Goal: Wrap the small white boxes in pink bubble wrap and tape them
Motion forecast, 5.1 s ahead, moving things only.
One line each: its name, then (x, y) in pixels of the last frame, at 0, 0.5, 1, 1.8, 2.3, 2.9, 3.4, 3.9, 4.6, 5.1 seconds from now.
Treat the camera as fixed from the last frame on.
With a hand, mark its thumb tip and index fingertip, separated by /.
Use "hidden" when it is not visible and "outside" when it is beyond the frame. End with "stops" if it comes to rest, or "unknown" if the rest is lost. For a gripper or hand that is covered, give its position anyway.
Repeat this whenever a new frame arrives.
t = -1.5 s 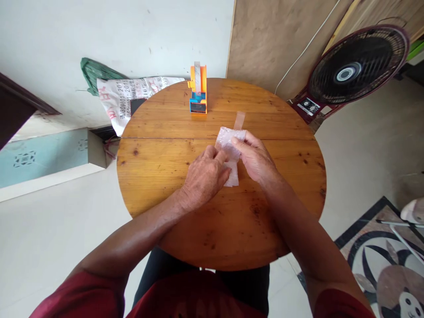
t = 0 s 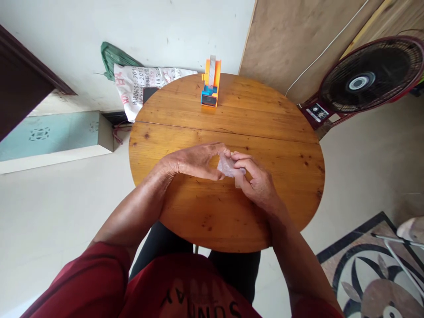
left hand: (221, 176)/(232, 162) (219, 175)/(233, 161) (229, 174)/(231, 161) (239, 175)/(245, 161) (235, 169)/(238, 163) (237, 169)/(238, 162) (236, 171)/(241, 161) (238, 176)/(239, 168) (231, 174)/(237, 163) (230, 167)/(236, 162)
right hand: (238, 173)/(234, 172) (238, 176)/(229, 172) (237, 175)/(231, 166) (241, 166)/(236, 158) (239, 163)/(234, 158) (235, 166)/(234, 159) (235, 166)/(232, 157) (240, 162)/(237, 156) (243, 163)/(236, 166) (240, 167)/(232, 167)

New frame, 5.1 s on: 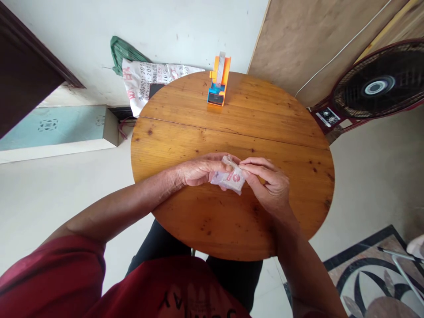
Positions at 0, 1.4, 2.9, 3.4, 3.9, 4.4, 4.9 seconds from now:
pink bubble wrap sheet: (229, 175) (230, 165) (236, 159) stops
small white box with red logo: (233, 178) (231, 166) (238, 159) stops
left hand: (235, 170)/(241, 165) (228, 163)/(239, 153) (233, 163)/(234, 151) (234, 162)/(233, 148) (230, 167)/(235, 142) (230, 170)/(231, 141) (229, 165)/(231, 145)
right hand: (245, 171)/(236, 170) (249, 174)/(252, 154) (238, 170)/(238, 152) (247, 166)/(253, 143) (240, 171)/(245, 143) (245, 174)/(251, 145) (242, 170)/(248, 145)

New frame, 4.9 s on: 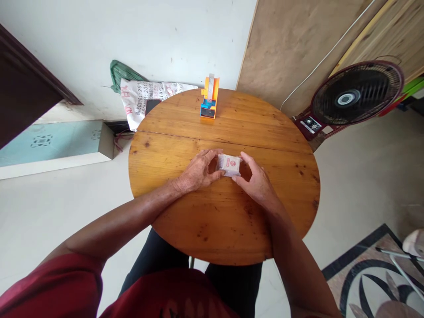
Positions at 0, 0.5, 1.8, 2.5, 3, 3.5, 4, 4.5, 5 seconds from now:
left hand: (222, 171)/(223, 153) (219, 167)/(220, 166) (224, 170)/(228, 163) (225, 170)/(229, 164) (224, 169)/(227, 162) (225, 169)/(227, 162) (224, 169)/(227, 161) (222, 175)/(224, 146) (219, 174)/(224, 149)
right hand: (234, 176)/(239, 153) (236, 176)/(234, 167) (233, 162)/(231, 156) (235, 161)/(227, 162) (242, 165)/(239, 155) (235, 164)/(233, 160) (239, 163)/(234, 156) (235, 178)/(235, 153) (236, 176)/(235, 153)

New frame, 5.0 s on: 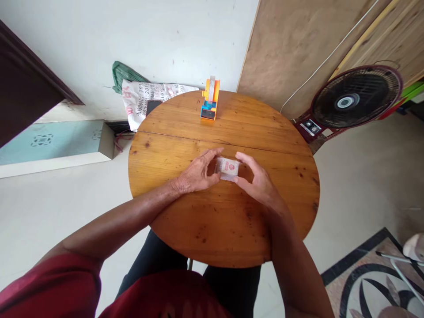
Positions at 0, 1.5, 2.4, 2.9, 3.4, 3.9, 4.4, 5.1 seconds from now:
pink bubble wrap sheet: (228, 169) (231, 172) (226, 186) (223, 182) (223, 181) (227, 172) (228, 164) (231, 164)
small white box with red logo: (229, 166) (228, 179) hidden hidden hidden hidden (222, 175) (221, 175)
left hand: (218, 175)/(224, 150) (226, 175)/(226, 155) (227, 172)/(226, 177) (221, 169)/(226, 163) (221, 169)/(230, 160) (213, 154)/(223, 150) (212, 154)/(214, 146) (222, 168)/(218, 155)
right hand: (236, 177)/(235, 154) (248, 158)/(244, 161) (261, 152)/(255, 154) (271, 151)/(265, 155) (231, 168)/(233, 162) (252, 155)/(247, 162) (254, 154)/(252, 157) (248, 156)/(248, 160)

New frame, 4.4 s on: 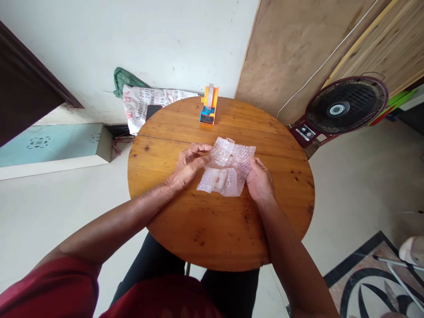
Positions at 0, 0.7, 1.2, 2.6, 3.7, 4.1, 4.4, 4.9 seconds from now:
pink bubble wrap sheet: (227, 168) (229, 168) (228, 163) (212, 170) (216, 177) (216, 177) (216, 177) (220, 171)
small white box with red logo: (221, 178) (219, 178) (223, 175) (224, 174) (224, 174) (224, 174) (224, 174) (251, 167)
left hand: (211, 158)/(213, 150) (220, 171)/(216, 159) (205, 153)/(201, 147) (209, 182)/(217, 186) (212, 201)/(220, 198) (219, 184)/(227, 155) (219, 187)/(225, 154) (223, 198)/(227, 166)
right hand: (251, 158)/(249, 161) (245, 160)/(246, 164) (255, 157)/(255, 160) (254, 159)/(253, 157) (243, 173)/(239, 172) (243, 176)/(235, 165) (226, 185)/(226, 165) (251, 173)/(253, 167)

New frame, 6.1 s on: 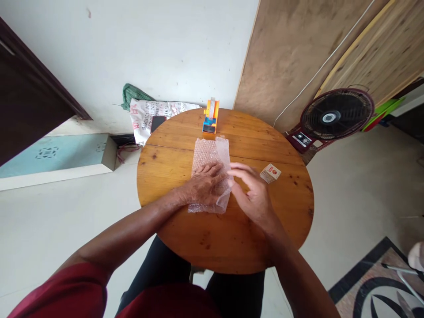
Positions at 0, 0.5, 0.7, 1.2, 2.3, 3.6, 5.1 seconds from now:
pink bubble wrap sheet: (211, 175) (211, 175) (220, 175) stops
right hand: (232, 180)/(225, 174) (196, 163)/(203, 162) (225, 164)/(228, 156) (232, 170)/(236, 160) (235, 164)/(237, 155) (236, 165)/(241, 156) (265, 178)/(269, 172)

